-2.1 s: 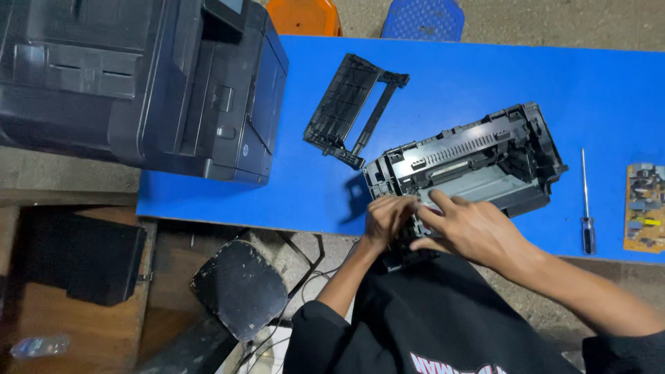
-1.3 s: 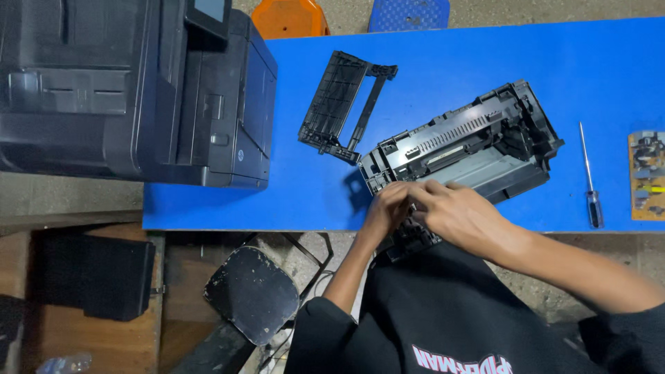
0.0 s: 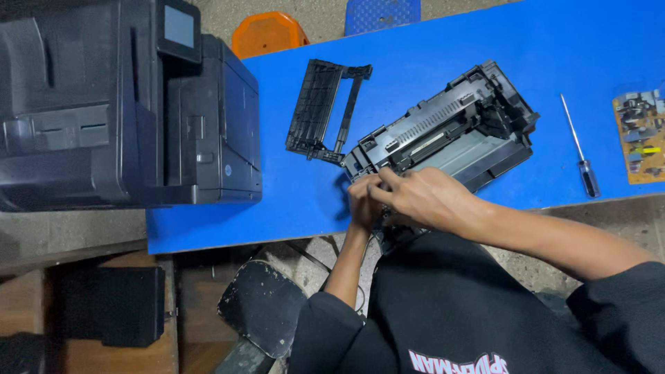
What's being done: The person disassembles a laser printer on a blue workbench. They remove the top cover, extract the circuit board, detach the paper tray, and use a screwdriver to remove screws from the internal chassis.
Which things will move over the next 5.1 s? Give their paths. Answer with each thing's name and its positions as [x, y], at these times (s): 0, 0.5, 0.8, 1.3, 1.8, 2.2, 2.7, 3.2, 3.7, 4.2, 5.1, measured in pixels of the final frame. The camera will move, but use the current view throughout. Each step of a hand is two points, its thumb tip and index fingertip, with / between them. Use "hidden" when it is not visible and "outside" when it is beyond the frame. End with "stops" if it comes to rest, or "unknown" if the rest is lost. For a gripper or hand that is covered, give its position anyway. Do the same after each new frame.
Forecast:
red-handled screwdriver: hidden hidden hidden [386, 186] [442, 163] [451, 187] [435, 196] [428, 205] [431, 207] [426, 208] [436, 214]
left hand: [388, 181]/[386, 180] [387, 190]/[389, 180] [387, 181]/[382, 176] [386, 186]/[379, 177] [379, 190]/[384, 183] [324, 203]/[328, 207] [345, 208]/[343, 213] [339, 197]/[335, 195] [361, 176]/[345, 171] [419, 216]/[431, 203] [426, 219]/[427, 209]
right hand: [396, 208]/[386, 184] [395, 211]/[385, 194] [392, 201]/[386, 190] [399, 203]/[387, 188] [465, 166]/[467, 154] [464, 200]/[465, 188] [443, 213]/[442, 198] [437, 221]/[436, 208] [458, 229]/[449, 214] [450, 230]/[433, 218] [454, 233]/[449, 217]

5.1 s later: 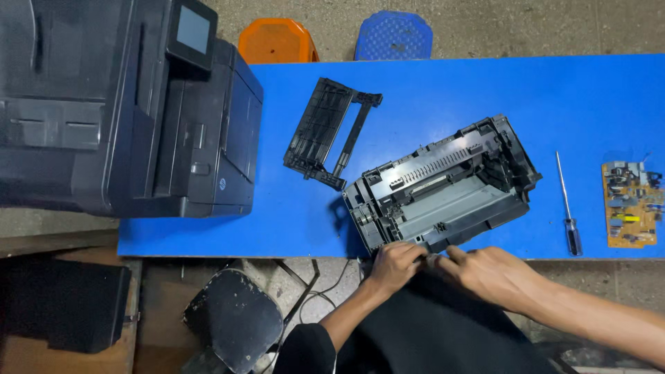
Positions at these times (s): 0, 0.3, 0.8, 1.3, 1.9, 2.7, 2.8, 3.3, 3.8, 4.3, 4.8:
black printer chassis: [441, 193] [438, 191] [438, 182] [433, 175] [438, 179] [438, 183] [438, 184] [435, 187] [441, 184] [431, 180] [433, 179]
red-handled screwdriver: [434, 260] [428, 260] [444, 247] [436, 250] [433, 247] [431, 248] [434, 244] [440, 246] [464, 249] [447, 246] [444, 252]
left hand: [422, 262]/[424, 252] [415, 257]/[426, 248] [421, 256]/[411, 227] [419, 250]/[409, 223] [417, 253]/[430, 239] [421, 253]/[426, 243] [418, 247]/[424, 238] [425, 251]/[420, 242] [398, 258]/[381, 234] [401, 259]/[387, 234] [427, 255]/[400, 218]
right hand: [451, 283]/[446, 265] [453, 295]/[438, 263] [471, 271]/[448, 245] [468, 274]/[442, 248] [444, 278]/[444, 262] [449, 282]/[436, 252] [450, 272]/[443, 249] [449, 265]/[449, 244] [477, 266]/[469, 245] [461, 265]/[454, 244] [459, 275]/[452, 252]

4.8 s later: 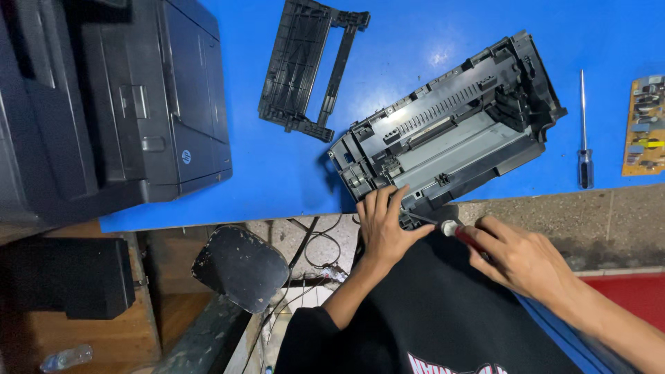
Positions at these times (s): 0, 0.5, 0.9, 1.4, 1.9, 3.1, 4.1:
red-handled screwdriver: [454, 230] [456, 229] [460, 230] [461, 230] [461, 232] [459, 231] [440, 228]
left hand: [434, 229]/[404, 188] [432, 226]/[402, 184] [434, 226]/[401, 182] [434, 227]/[400, 183] [433, 229]/[400, 183] [434, 228]/[400, 181] [427, 224]/[430, 217]

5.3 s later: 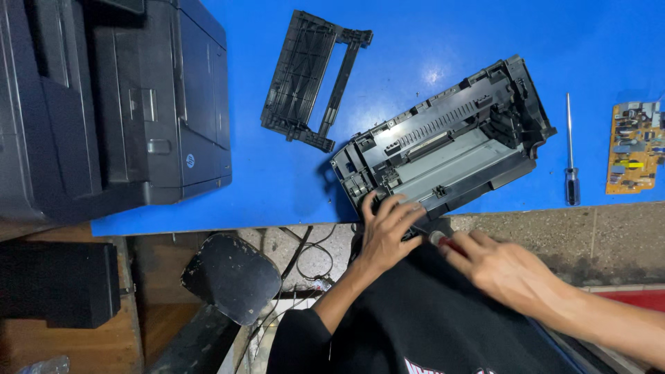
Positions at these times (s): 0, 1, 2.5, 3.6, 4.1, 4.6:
black printer chassis: [439, 146] [443, 150] [444, 161] [444, 161] [434, 163] [456, 205]
red-handled screwdriver: [441, 241] [442, 239] [486, 241] [585, 181] [597, 181] [597, 181]
left hand: [423, 238]/[422, 213] [427, 235]/[425, 229] [393, 212]/[390, 200] [319, 221]/[309, 216] [423, 215]/[419, 195] [426, 252]/[431, 234]
right hand: [463, 270]/[442, 243] [466, 269]/[455, 242] [500, 257]/[494, 241] [561, 191]/[578, 174] [497, 187]/[488, 172] [504, 251]/[500, 226]

